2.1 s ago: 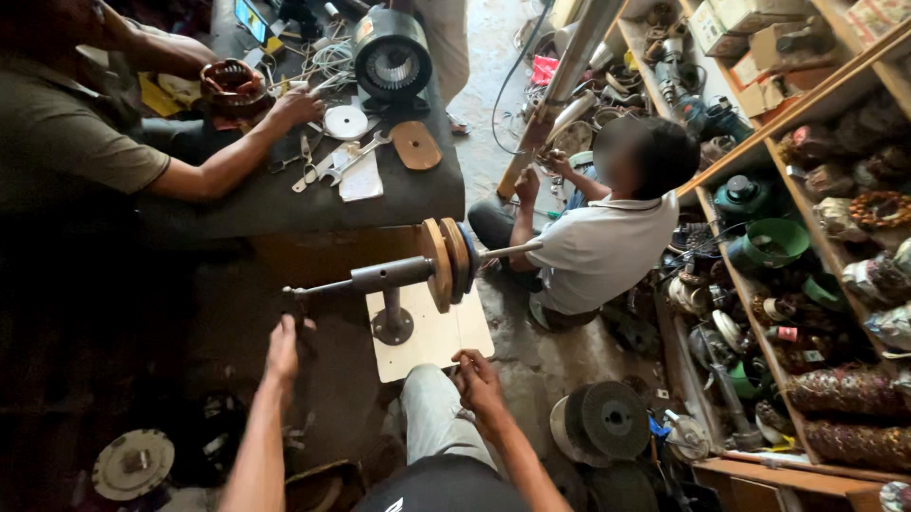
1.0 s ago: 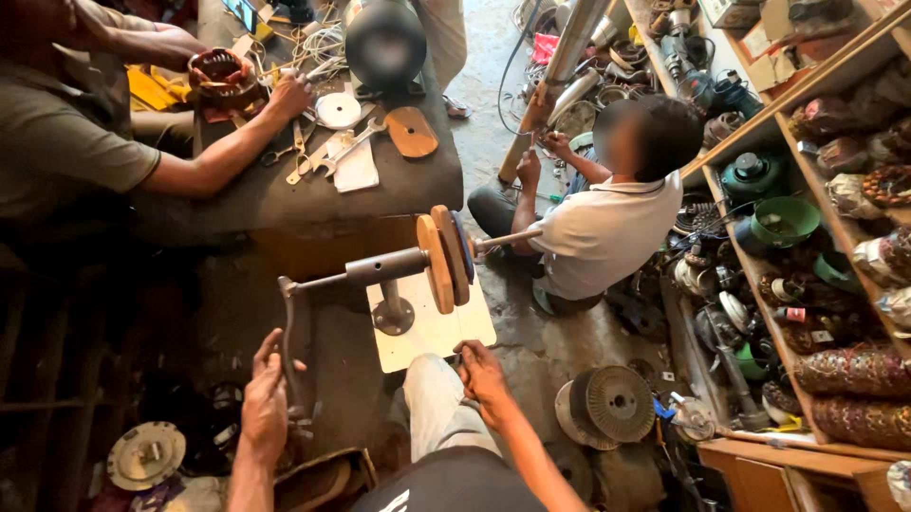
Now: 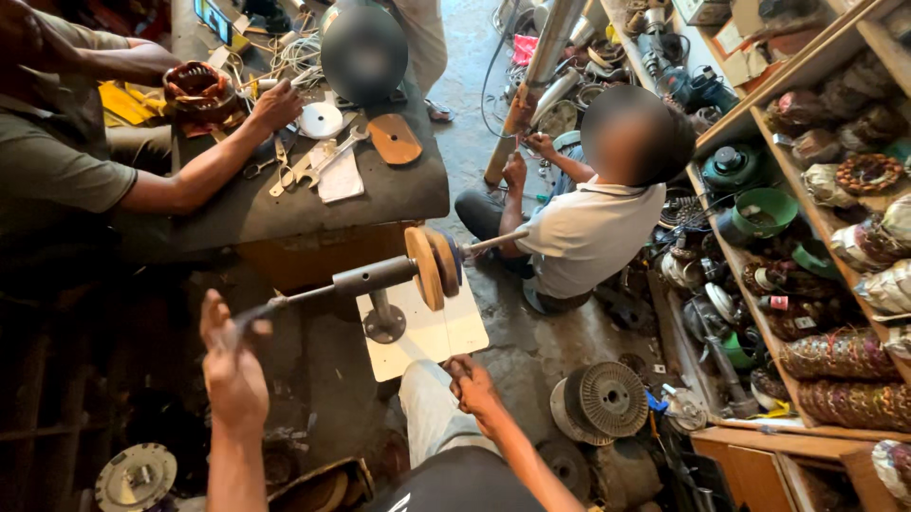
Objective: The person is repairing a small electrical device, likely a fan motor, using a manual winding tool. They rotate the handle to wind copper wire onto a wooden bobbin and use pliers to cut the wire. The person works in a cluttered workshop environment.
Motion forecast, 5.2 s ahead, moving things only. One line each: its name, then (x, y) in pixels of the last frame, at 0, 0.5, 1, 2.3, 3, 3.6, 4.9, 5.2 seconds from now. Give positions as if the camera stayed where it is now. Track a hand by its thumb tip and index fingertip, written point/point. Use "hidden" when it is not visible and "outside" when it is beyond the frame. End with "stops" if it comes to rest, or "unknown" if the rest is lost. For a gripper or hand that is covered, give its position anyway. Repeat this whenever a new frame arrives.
metal crank handle: (245, 320) (286, 316) (241, 305) (277, 303) (259, 264) (237, 302) (278, 284) (284, 340)
left hand: (229, 326)/(226, 301) (277, 311)/(297, 315) (211, 302)/(226, 285) (270, 285)/(290, 287) (248, 267)/(276, 265) (221, 306)/(235, 284) (263, 279)/(285, 275) (265, 335)/(274, 325)

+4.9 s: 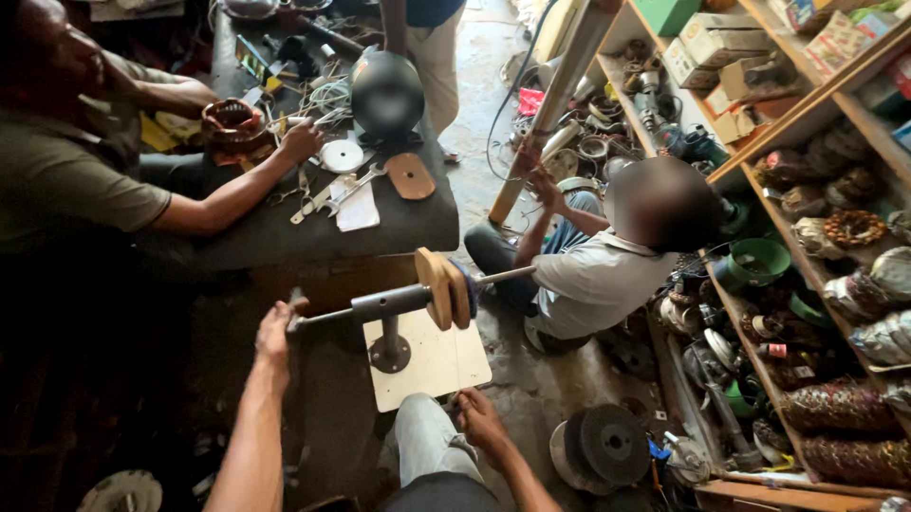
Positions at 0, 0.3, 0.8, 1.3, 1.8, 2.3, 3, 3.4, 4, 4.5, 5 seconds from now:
metal crank handle: (295, 310) (298, 365) (284, 300) (286, 376) (289, 325) (264, 325) (277, 372) (287, 294) (266, 321) (297, 363) (280, 315)
left hand: (281, 304)/(302, 301) (280, 359)/(289, 350) (264, 298)/(271, 282) (269, 365)/(286, 350) (274, 308)/(300, 307) (256, 324)/(265, 301) (262, 375)/(278, 359) (268, 277)/(290, 272) (256, 328)/(265, 304) (282, 358)/(306, 354) (257, 300)/(251, 286)
right hand: (460, 398)/(452, 404) (461, 396)/(452, 401) (459, 380)/(451, 387) (460, 392)/(451, 397) (457, 398)/(448, 404) (457, 384)/(449, 389) (460, 394)/(452, 400) (466, 393)/(457, 397) (469, 383)/(459, 389) (459, 392)/(451, 398) (462, 384)/(451, 390)

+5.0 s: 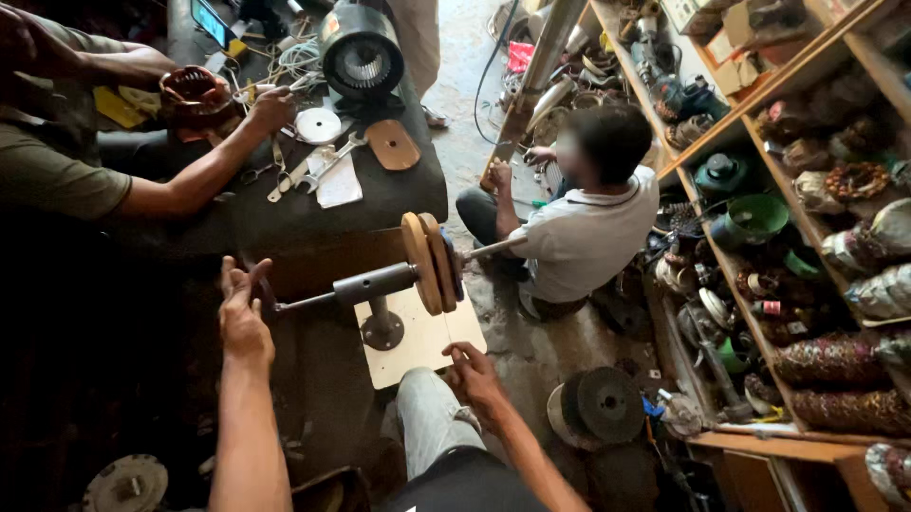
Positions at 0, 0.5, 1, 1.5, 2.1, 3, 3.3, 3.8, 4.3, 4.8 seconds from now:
metal crank handle: (263, 290) (285, 359) (270, 283) (264, 338) (291, 324) (290, 337) (256, 323) (290, 328) (257, 271) (259, 339)
left hand: (237, 276)/(230, 261) (265, 373)/(288, 362) (248, 264)/(268, 261) (246, 331)/(249, 307) (277, 327)/(301, 332) (279, 336)/(304, 341) (234, 323)/(245, 299) (283, 332)/(299, 326) (232, 269)/(234, 251) (244, 333)/(255, 334)

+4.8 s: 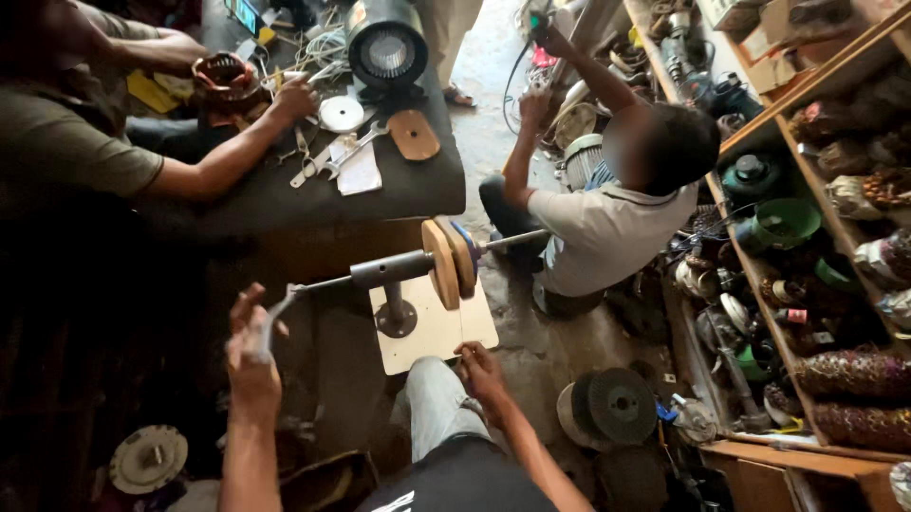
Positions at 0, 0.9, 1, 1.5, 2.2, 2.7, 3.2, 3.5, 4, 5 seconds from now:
metal crank handle: (270, 319) (262, 299) (253, 265) (292, 321) (289, 290) (261, 276) (287, 287) (274, 322) (293, 298) (289, 331)
thin copper wire: (461, 324) (461, 313) (456, 310) (457, 317) (461, 304) (461, 310) (458, 315) (460, 324) (460, 320) (458, 316)
left hand: (256, 312)/(267, 313) (243, 299)/(255, 278) (235, 257)/(240, 239) (281, 327)/(299, 324) (284, 277)/(306, 280) (244, 287)/(257, 261) (283, 281)/(306, 280) (258, 316)/(269, 298) (280, 301)/(297, 297) (263, 349)/(279, 331)
right hand: (462, 349)/(455, 353) (466, 345)/(457, 339) (465, 342)/(455, 335) (465, 347)/(453, 336) (468, 343)/(457, 331) (468, 346)/(458, 338) (467, 358)/(456, 350) (463, 357)/(457, 348) (466, 355)/(459, 351) (461, 339)/(451, 338)

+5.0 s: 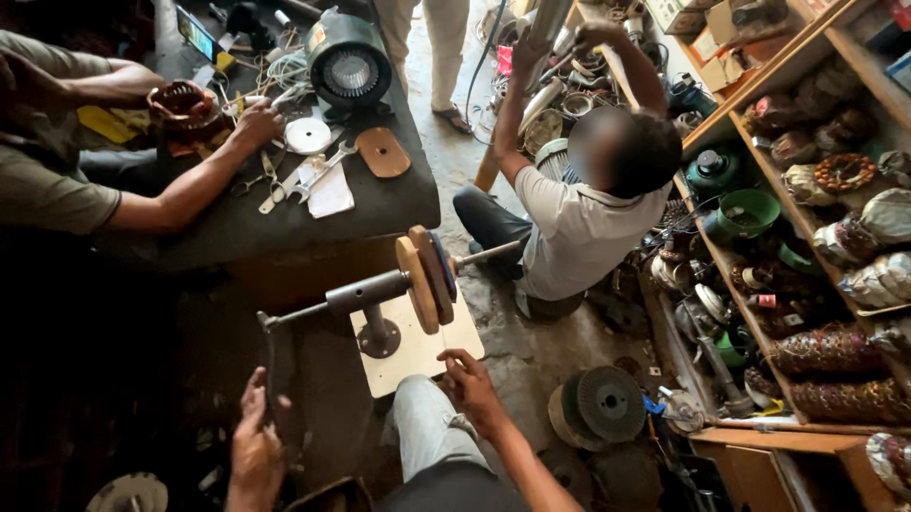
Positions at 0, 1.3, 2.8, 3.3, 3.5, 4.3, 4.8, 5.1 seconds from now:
metal crank handle: (270, 370) (271, 309) (269, 354) stops
thin copper wire: (443, 338) (442, 334) (460, 368) (455, 346) (445, 269) (463, 280) (450, 277) (461, 279)
left hand: (244, 392)/(260, 371) (244, 302)/(271, 293) (441, 325)/(430, 292) (430, 297)/(426, 285) (435, 291)/(426, 278) (427, 305)/(431, 290) stops
right hand: (448, 361)/(438, 361) (448, 357)/(438, 357) (494, 427)/(481, 409) (481, 419)/(471, 415) (500, 421)/(484, 413) (477, 284)/(474, 273) (460, 283)/(462, 275) (478, 273)/(478, 269)

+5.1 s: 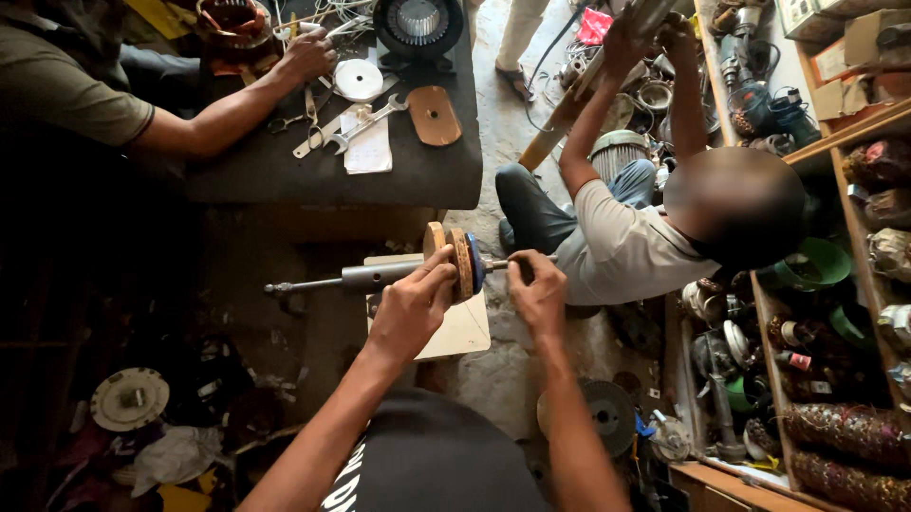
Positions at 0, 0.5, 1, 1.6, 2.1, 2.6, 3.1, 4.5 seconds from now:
thin copper wire: (492, 263) (482, 263) (481, 259) (481, 275) (483, 263) (483, 260) (482, 253) (489, 236)
right hand: (512, 262)/(513, 257) (489, 268)/(492, 261) (493, 267)/(489, 256) (490, 286)/(490, 273) (491, 273)/(497, 266) (489, 270)/(490, 261) (491, 268)/(491, 255) (522, 246)/(512, 231)

